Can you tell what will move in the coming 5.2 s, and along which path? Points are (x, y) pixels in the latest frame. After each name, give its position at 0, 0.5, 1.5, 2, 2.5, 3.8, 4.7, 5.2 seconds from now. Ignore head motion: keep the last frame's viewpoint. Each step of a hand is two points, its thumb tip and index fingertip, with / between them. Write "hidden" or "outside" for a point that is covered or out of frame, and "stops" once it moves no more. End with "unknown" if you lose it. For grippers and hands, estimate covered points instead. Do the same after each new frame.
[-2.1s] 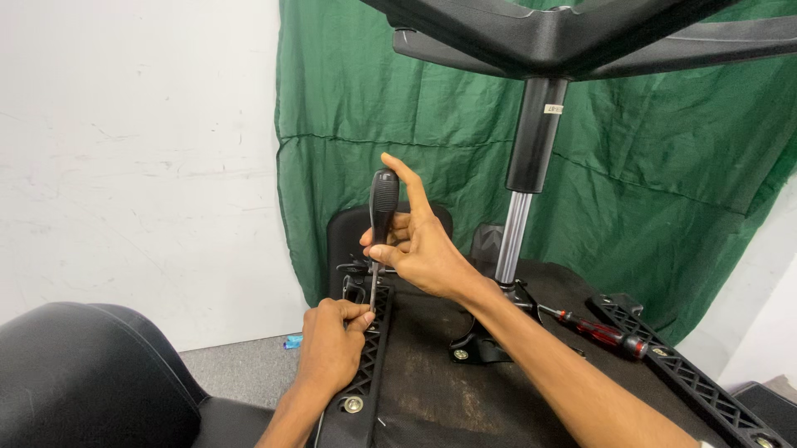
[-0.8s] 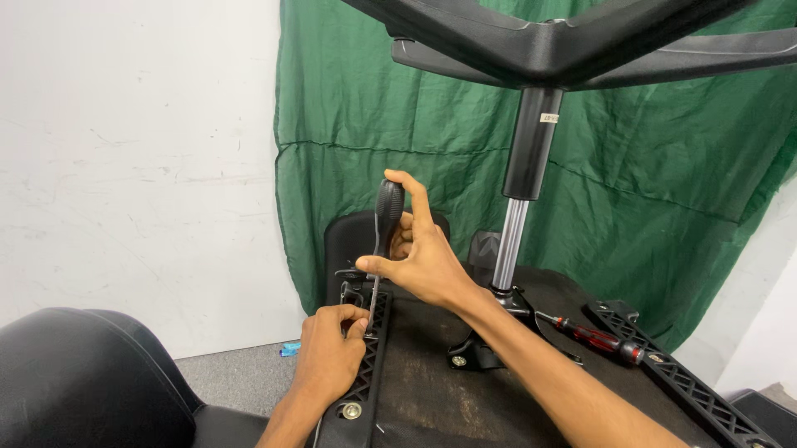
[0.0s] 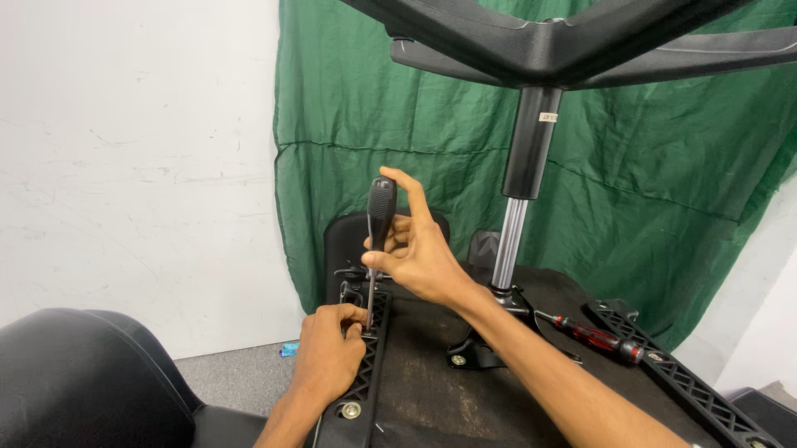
left hand: (355, 325)/(365, 316) (357, 325)/(367, 318) (358, 326)/(366, 320) (360, 329)/(369, 318) (360, 329)/(368, 321) (367, 287)/(374, 296) (365, 296)/(375, 292) (365, 295)/(377, 289)
right hand: (365, 260)/(386, 168) (364, 267)/(385, 168) (361, 271)/(378, 172) (367, 269)/(372, 172) (373, 259)/(377, 172) (363, 233)/(380, 184) (365, 202)/(374, 174) (355, 206)/(365, 168)

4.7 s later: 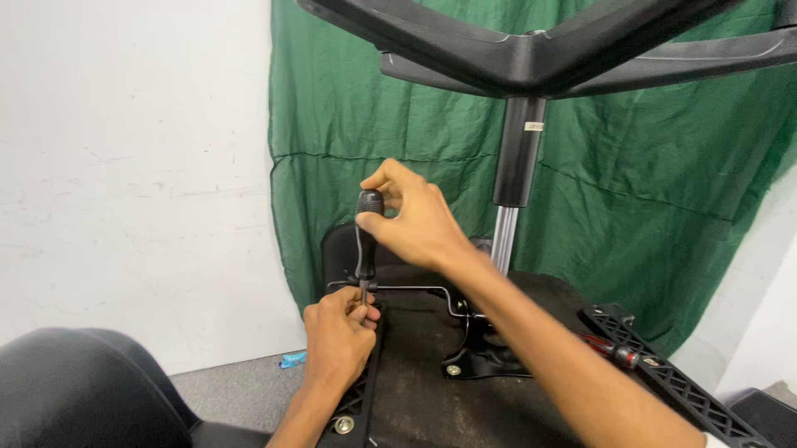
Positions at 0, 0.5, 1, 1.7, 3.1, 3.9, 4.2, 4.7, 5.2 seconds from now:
left hand: (361, 306)/(372, 301) (361, 305)/(373, 299) (373, 300)/(370, 283) (374, 295)/(361, 268) (370, 267)/(387, 273) (388, 247)/(382, 277) (393, 252)/(359, 277) (401, 258)/(393, 278) (397, 250)/(388, 265)
right hand: (357, 214)/(366, 186) (349, 217)/(358, 180) (371, 222)/(383, 181) (350, 247)/(364, 173) (345, 227)/(349, 192) (364, 205)/(351, 191) stops

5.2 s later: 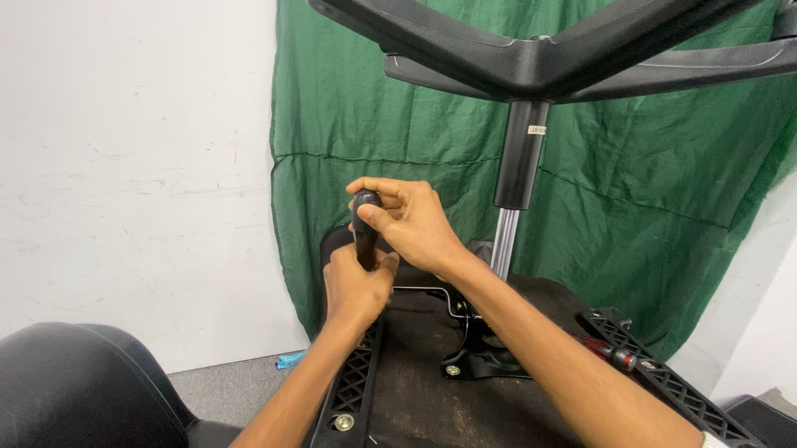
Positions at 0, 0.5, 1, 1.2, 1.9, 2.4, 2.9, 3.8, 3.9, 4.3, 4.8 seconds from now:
black-handled screwdriver: (366, 258) (365, 252) (363, 250) (363, 250) (364, 250) (365, 248) (368, 251) (430, 227) (452, 236) (472, 265) (466, 270)
left hand: (395, 252)/(386, 267) (383, 240)/(378, 260) (387, 242)/(385, 262) (386, 237)/(384, 259) (385, 238)/(384, 260) (383, 239)/(385, 258) (389, 249)/(375, 261) (453, 215)/(451, 222) (477, 232)/(471, 227) (488, 266)/(480, 271) (485, 270)/(469, 274)
right hand: (360, 208)/(347, 188) (351, 209)/(349, 185) (357, 212)/(350, 192) (358, 208)/(349, 191) (360, 207)/(351, 186) (362, 207)/(353, 187) (362, 209)/(362, 186) (417, 166)/(407, 158) (442, 162)/(428, 174) (445, 179)/(458, 221) (440, 183)/(454, 223)

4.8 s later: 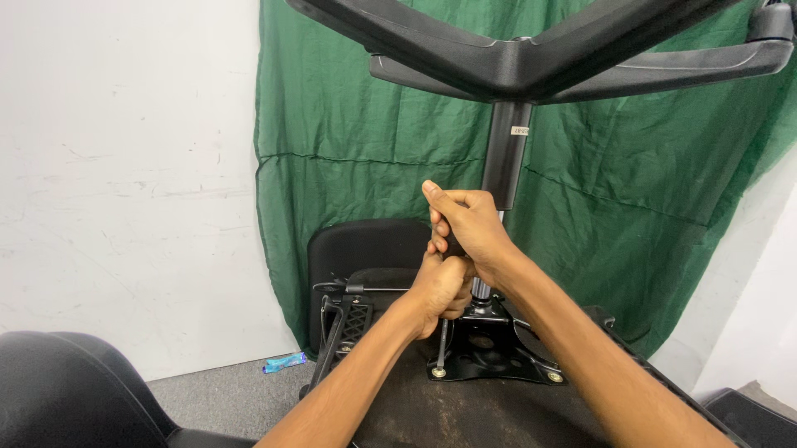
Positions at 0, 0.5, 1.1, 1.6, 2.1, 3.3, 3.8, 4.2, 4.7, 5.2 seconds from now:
left hand: (471, 270)/(455, 274) (482, 314)/(472, 309) (488, 344)/(453, 332) (489, 347)/(454, 333) (495, 348)/(453, 334) (484, 345)/(456, 332) (449, 270)/(479, 298) (425, 258)/(460, 295) (436, 308)/(425, 323) (439, 345)/(423, 342)
right hand: (426, 183)/(440, 224) (453, 177)/(464, 215) (440, 186)/(456, 218) (438, 189)/(456, 220) (435, 187)/(452, 218) (436, 186)/(450, 223) (441, 186)/(453, 218) (436, 183)/(446, 217) (449, 185)/(440, 209) (440, 192)/(460, 226)

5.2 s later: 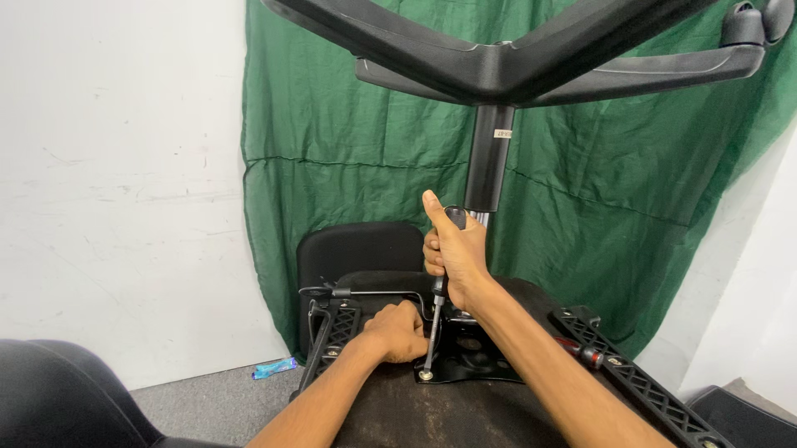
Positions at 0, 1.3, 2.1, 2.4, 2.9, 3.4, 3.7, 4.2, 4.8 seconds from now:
left hand: (428, 348)/(412, 346) (403, 279)/(400, 299) (450, 270)/(443, 291) (449, 280)/(442, 295) (448, 286)/(437, 298) (447, 299)/(438, 308) (444, 300)/(436, 307) (442, 302)/(432, 309) (459, 294)/(434, 299)
right hand: (426, 195)/(446, 229) (416, 213)/(432, 231) (412, 178)/(402, 204) (428, 176)/(425, 208) (417, 175)/(422, 213) (415, 177)/(425, 214) (411, 180)/(424, 214) (419, 178)/(423, 214) (444, 174)/(442, 222)

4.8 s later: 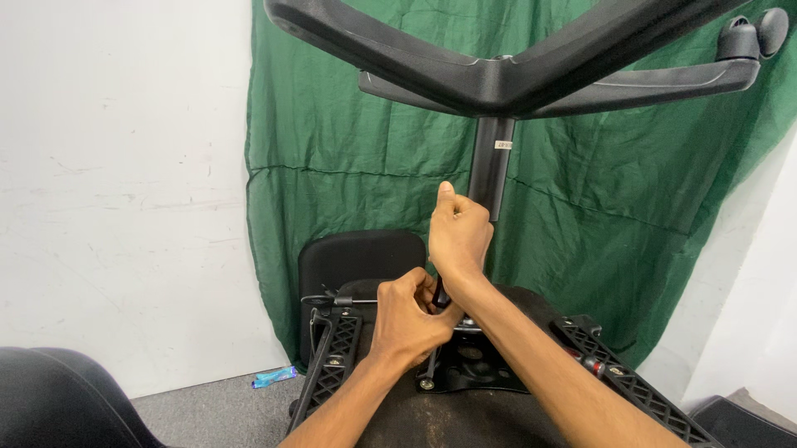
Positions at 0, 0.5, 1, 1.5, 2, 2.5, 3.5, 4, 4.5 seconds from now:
right hand: (445, 183)/(443, 230) (431, 182)/(432, 222) (425, 182)/(431, 226) (411, 185)/(423, 227) (418, 187)/(428, 229) (414, 192)/(424, 227) (435, 187)/(436, 238) (418, 200)/(426, 228) (438, 194)/(439, 233)

